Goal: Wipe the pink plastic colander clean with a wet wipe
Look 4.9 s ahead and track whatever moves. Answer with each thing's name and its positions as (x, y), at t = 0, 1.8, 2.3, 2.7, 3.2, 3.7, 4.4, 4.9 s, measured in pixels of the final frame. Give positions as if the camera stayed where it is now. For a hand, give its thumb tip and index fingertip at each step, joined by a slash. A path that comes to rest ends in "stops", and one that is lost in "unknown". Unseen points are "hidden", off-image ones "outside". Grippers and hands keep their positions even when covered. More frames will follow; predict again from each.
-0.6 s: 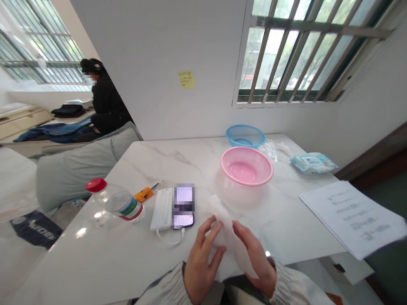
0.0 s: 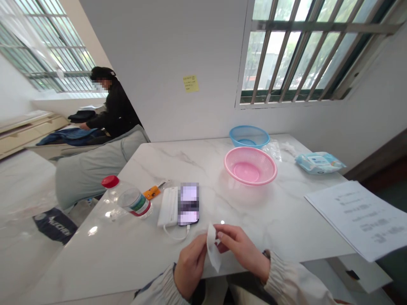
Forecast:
pink plastic colander: (251, 166) (253, 167) (254, 154) (256, 152) (262, 157) stops
white wet wipe: (213, 247) (226, 187) (232, 191) (236, 189) (237, 188) (237, 189) (239, 192) hidden
left hand: (207, 244)/(216, 235) (233, 183)/(232, 181) (238, 185)/(235, 178) (232, 184)/(232, 182) (232, 188)/(235, 197) (234, 186)/(238, 190) (238, 190)/(242, 194) unknown
right hand: (215, 231)/(208, 229) (264, 168)/(268, 163) (262, 174)/(265, 165) (248, 175)/(248, 168) (259, 166)/(257, 163) unknown

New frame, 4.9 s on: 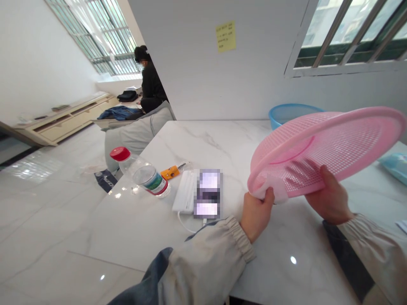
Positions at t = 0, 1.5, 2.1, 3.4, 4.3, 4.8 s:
pink plastic colander: (322, 151) (323, 148) (330, 158) (324, 150) (320, 143) (320, 141)
white wet wipe: hidden (285, 184) hidden (314, 172) (288, 180) (288, 176)
right hand: (320, 163)/(303, 159) (293, 173)/(292, 179) (293, 178)/(285, 177) (292, 172)/(294, 160) (281, 185)/(283, 203) (289, 176)/(294, 194)

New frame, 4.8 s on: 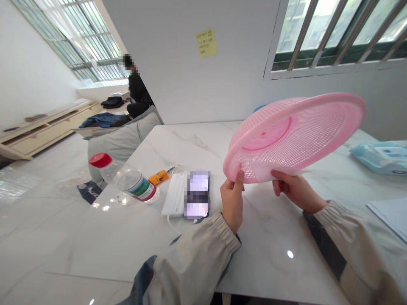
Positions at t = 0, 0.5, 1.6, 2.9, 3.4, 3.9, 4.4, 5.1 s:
pink plastic colander: (293, 137) (293, 132) (288, 131) (302, 146) (283, 139) (293, 138) (289, 139) (294, 145)
white wet wipe: (270, 171) (271, 173) (270, 175) (271, 182) (269, 183) (267, 182) (268, 185) (269, 179)
left hand: (242, 169)/(247, 180) (252, 173)/(255, 179) (252, 173)/(251, 179) (263, 180)/(261, 188) (265, 181)/(267, 195) (260, 181)/(260, 187) (263, 180)/(262, 194) (247, 172)/(249, 194)
right hand: (270, 171)/(277, 188) (266, 177)/(266, 188) (267, 174)/(268, 186) (264, 183)/(265, 196) (264, 183)/(271, 204) (263, 184)/(255, 191) (264, 183)/(259, 194) (267, 178)/(260, 183)

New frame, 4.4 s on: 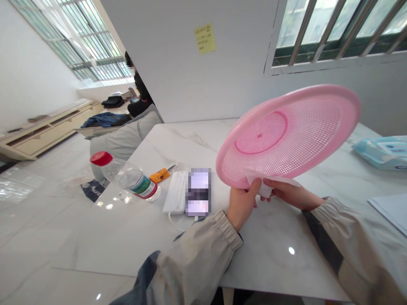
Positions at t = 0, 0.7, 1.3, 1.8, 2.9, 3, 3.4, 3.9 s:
pink plastic colander: (288, 136) (294, 141) (295, 139) (289, 152) (284, 147) (283, 145) (279, 139) (285, 145)
left hand: (262, 177)/(262, 191) (247, 169)/(249, 191) (250, 170)/(251, 188) (231, 163)/(233, 175) (248, 169)/(247, 183) (248, 169)/(248, 183) stops
right hand: (263, 180)/(258, 191) (266, 175)/(260, 180) (265, 181)/(259, 187) (267, 172)/(263, 173) (266, 176)/(261, 183) (266, 176)/(266, 187) (264, 177)/(264, 190) (267, 181)/(264, 193)

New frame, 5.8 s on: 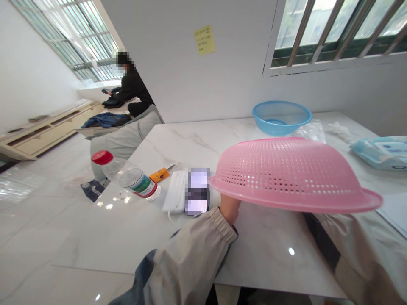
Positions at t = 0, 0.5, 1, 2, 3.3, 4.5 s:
pink plastic colander: (291, 175) (296, 151) (316, 150) (322, 118) (320, 120) (318, 127)
white wet wipe: hidden (269, 181) (266, 186) (271, 172) (267, 174) (269, 178)
left hand: (240, 171)/(243, 178) (251, 169)/(251, 185) (261, 176)/(257, 191) (260, 174)/(258, 173) (268, 184)/(265, 179) (263, 181)/(264, 189)

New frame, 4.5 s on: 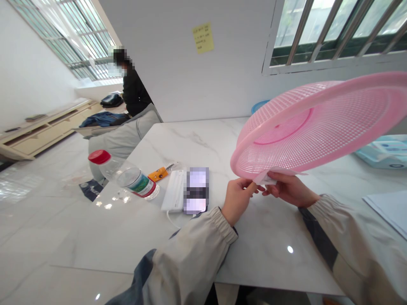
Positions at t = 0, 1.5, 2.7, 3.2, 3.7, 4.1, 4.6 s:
pink plastic colander: (316, 125) (304, 130) (282, 149) (296, 154) (303, 155) (303, 149) (303, 148)
white wet wipe: (267, 177) (264, 179) (268, 178) (265, 184) (263, 187) (266, 181) (266, 181)
left hand: (261, 180)/(263, 188) (253, 183)/(246, 190) (253, 172)/(251, 189) (256, 175)/(256, 188) (254, 174)/(258, 193) (256, 174)/(254, 199) (257, 174)/(251, 195)
right hand: (267, 172)/(269, 187) (266, 176)/(259, 182) (262, 179)/(254, 185) (263, 180)/(254, 182) (264, 179)/(252, 179) (263, 179)/(254, 181) (262, 177)/(254, 176)

